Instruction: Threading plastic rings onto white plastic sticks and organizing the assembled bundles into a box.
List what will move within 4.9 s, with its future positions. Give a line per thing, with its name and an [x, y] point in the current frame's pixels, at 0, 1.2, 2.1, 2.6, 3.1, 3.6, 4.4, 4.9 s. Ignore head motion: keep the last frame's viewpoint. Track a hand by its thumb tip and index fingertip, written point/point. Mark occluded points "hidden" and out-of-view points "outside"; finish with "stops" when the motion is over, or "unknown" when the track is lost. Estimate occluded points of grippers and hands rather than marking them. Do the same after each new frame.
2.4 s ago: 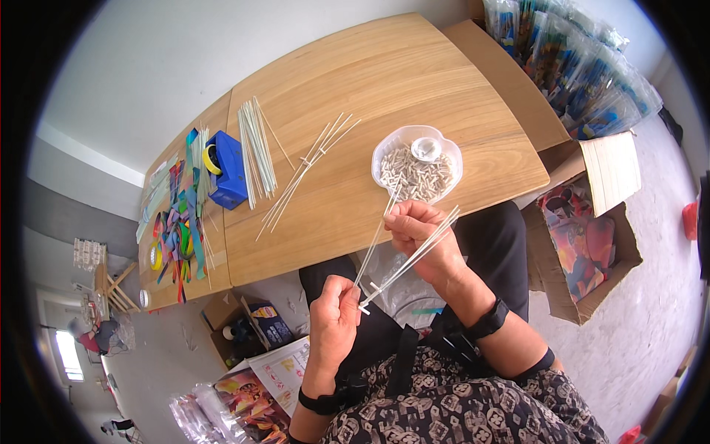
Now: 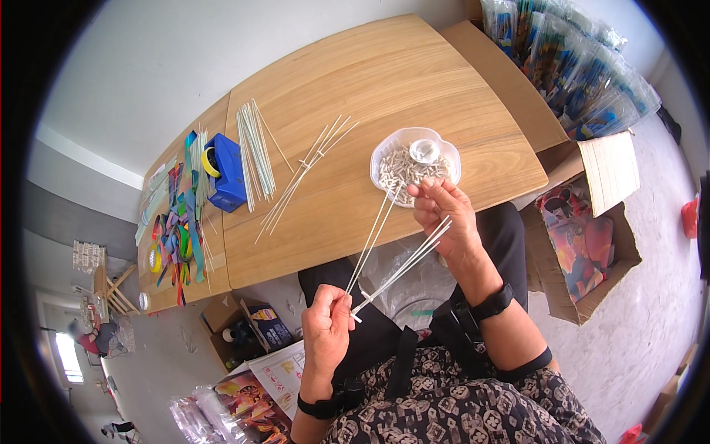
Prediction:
right hand: [427, 181]/[424, 183] [422, 184]/[419, 185] [427, 191]/[427, 190] [413, 273]/[401, 264] [426, 189]/[408, 184] [418, 189]/[416, 195] [417, 191]/[409, 188] [414, 193]/[411, 191]

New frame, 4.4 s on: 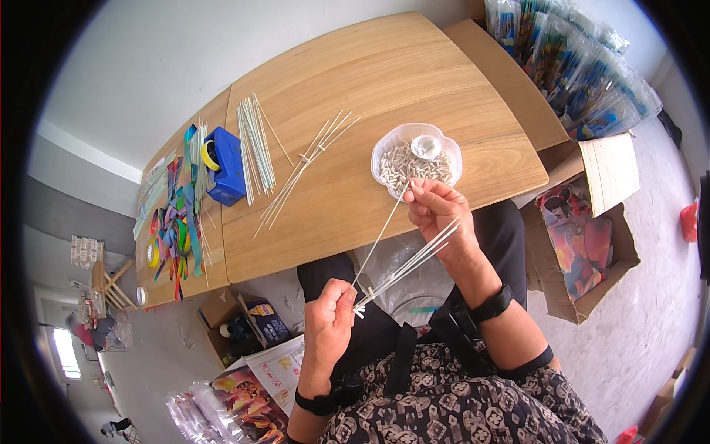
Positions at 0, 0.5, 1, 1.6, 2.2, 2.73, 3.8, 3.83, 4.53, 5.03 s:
white sticks with plastic connectors: [384, 282] [384, 285] [384, 284] [383, 288] [341, 215] [333, 173] [324, 177] stops
left hand: [352, 291]/[354, 297] [354, 292]/[358, 296] [354, 292]/[358, 296] [354, 295]/[357, 300] [328, 225]/[330, 241] [335, 182]/[326, 182] [334, 218]/[323, 203] [336, 219]/[325, 204] [296, 174]/[276, 162] [269, 170]/[259, 171]
right hand: [418, 186]/[411, 183] [416, 188]/[413, 186] [419, 187]/[417, 190] [420, 193]/[420, 193] [377, 250]/[378, 253] [384, 242]/[385, 246] [404, 176]/[395, 188] [405, 172]/[397, 183] [456, 187]/[459, 187] [447, 196]/[454, 196]

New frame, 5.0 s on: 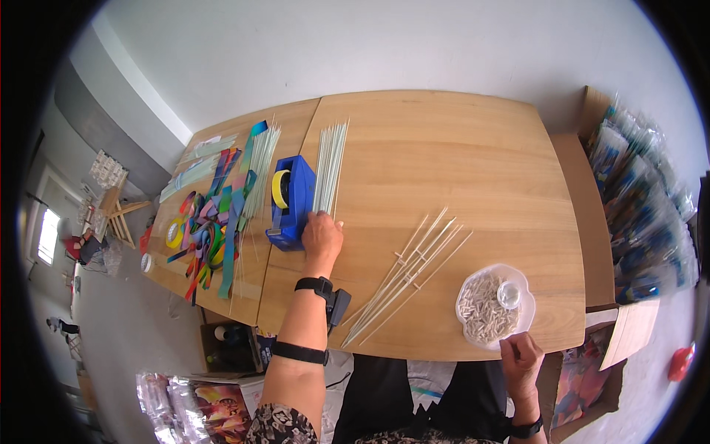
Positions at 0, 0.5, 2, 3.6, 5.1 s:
small bunch of plain white sticks: hidden hidden [400, 248] [459, 296] [443, 311]
left hand: [339, 225]/[327, 221] [327, 217]/[322, 214] [361, 329]/[363, 338] [406, 368]/[405, 372] [401, 375]/[393, 382]
right hand: [506, 343]/[511, 346] [487, 346]/[492, 348] [440, 305]/[431, 299] [439, 328]/[439, 337] [439, 340]/[438, 351]

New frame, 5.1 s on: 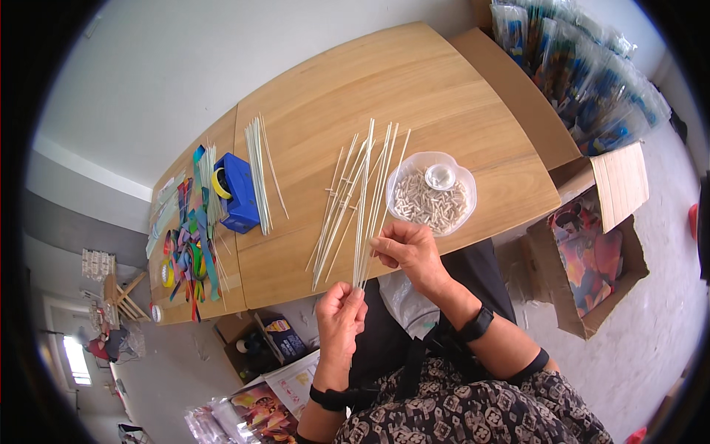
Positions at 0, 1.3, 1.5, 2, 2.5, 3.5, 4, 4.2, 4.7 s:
large bundle of plain white sticks: [259, 175] [259, 175] [259, 175] [259, 175] [259, 175] [259, 175] [259, 175] [258, 162] [259, 161]
small bunch of plain white sticks: [368, 211] [323, 211] [345, 203] [357, 199] [357, 195] [359, 190] [267, 163] hidden hidden
left hand: [361, 288]/[357, 299] [312, 277]/[311, 286] [331, 274]/[330, 282] [340, 266]/[343, 276] [343, 262]/[346, 272] [344, 257]/[349, 264] [273, 194]/[274, 201] [267, 179]/[267, 185] [267, 183]/[263, 183]
right hand: [375, 238]/[380, 250] [420, 215]/[422, 217] [370, 220]/[377, 229] [353, 218]/[360, 229] [355, 212]/[359, 222] [359, 210]/[362, 213] [386, 233]/[382, 232] [399, 243]/[394, 241] [410, 246]/[404, 243]

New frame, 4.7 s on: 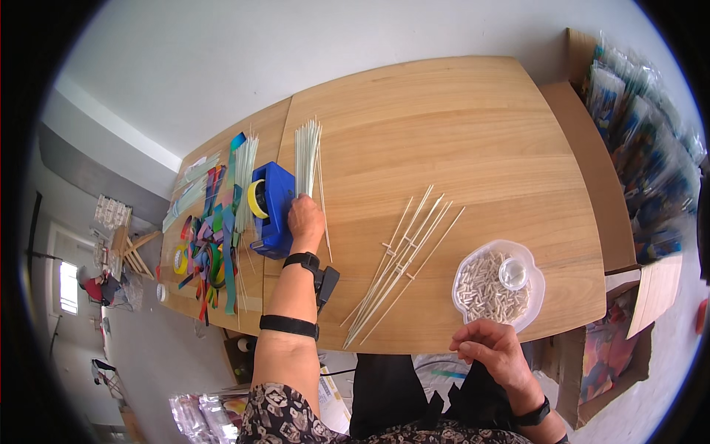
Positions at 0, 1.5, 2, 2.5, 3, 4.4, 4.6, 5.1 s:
large bundle of plain white sticks: [306, 178] [311, 197] [311, 197] [314, 194] [313, 199] [299, 268] [299, 264] [271, 210]
blue tape dispenser: [272, 210] [273, 210] [264, 192] stops
left hand: [311, 206]/[306, 203] [300, 254]/[275, 255] [276, 222]/[254, 221] [332, 218]/[313, 228] [317, 229]/[309, 225] [311, 338]/[303, 331] [315, 341]/[311, 340] [317, 301]/[315, 301]
right hand: [463, 346]/[457, 340] [466, 357]/[461, 351] [454, 362]/[448, 357] [444, 364]/[439, 360] [429, 365]/[423, 364] [370, 371]/[369, 369] [339, 332]/[342, 321] [243, 283]/[268, 299]

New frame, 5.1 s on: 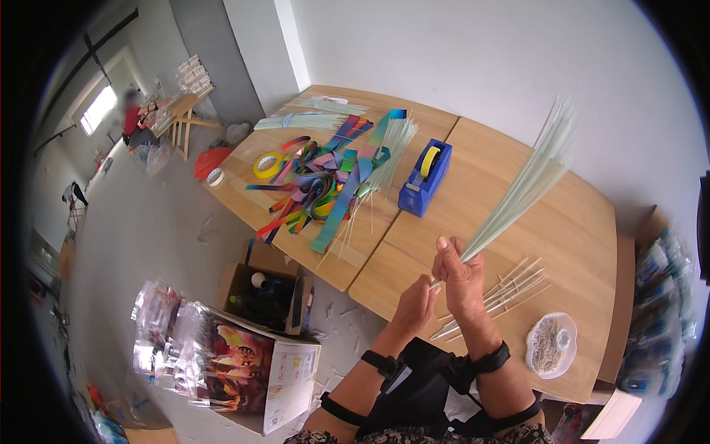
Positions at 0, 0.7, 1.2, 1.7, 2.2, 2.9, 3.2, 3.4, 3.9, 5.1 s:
white sticks with plastic connectors: [503, 292] [503, 292] [503, 292] [503, 292] [503, 292] [503, 292] [503, 292] [503, 292] [503, 292] [484, 327]
white sticks with plastic connectors: [505, 287] [505, 287] [505, 287] [505, 287] [505, 287] [505, 287] [505, 287] [505, 287] [505, 287] [486, 321]
large bundle of plain white sticks: [508, 209] [485, 209] [365, 162] [430, 127] [457, 136] [440, 134] [435, 138] [441, 135] [453, 144] [453, 144]
left hand: [436, 289]/[429, 288] [423, 305]/[420, 302] [359, 188]/[363, 199] [434, 139]/[436, 146] [461, 153]/[464, 153] [450, 152]/[448, 150] [441, 158]/[432, 151] [450, 163]/[440, 155] [472, 263]/[464, 257] [478, 349]/[473, 357]
right hand: [441, 241]/[447, 266] [442, 246]/[436, 269] [464, 341]/[468, 332] [470, 353]/[473, 343] [466, 354]/[472, 342] [466, 355]/[471, 344] [470, 354]/[475, 345] [467, 351]/[473, 342] [465, 364]/[469, 357] [458, 369]/[452, 371]

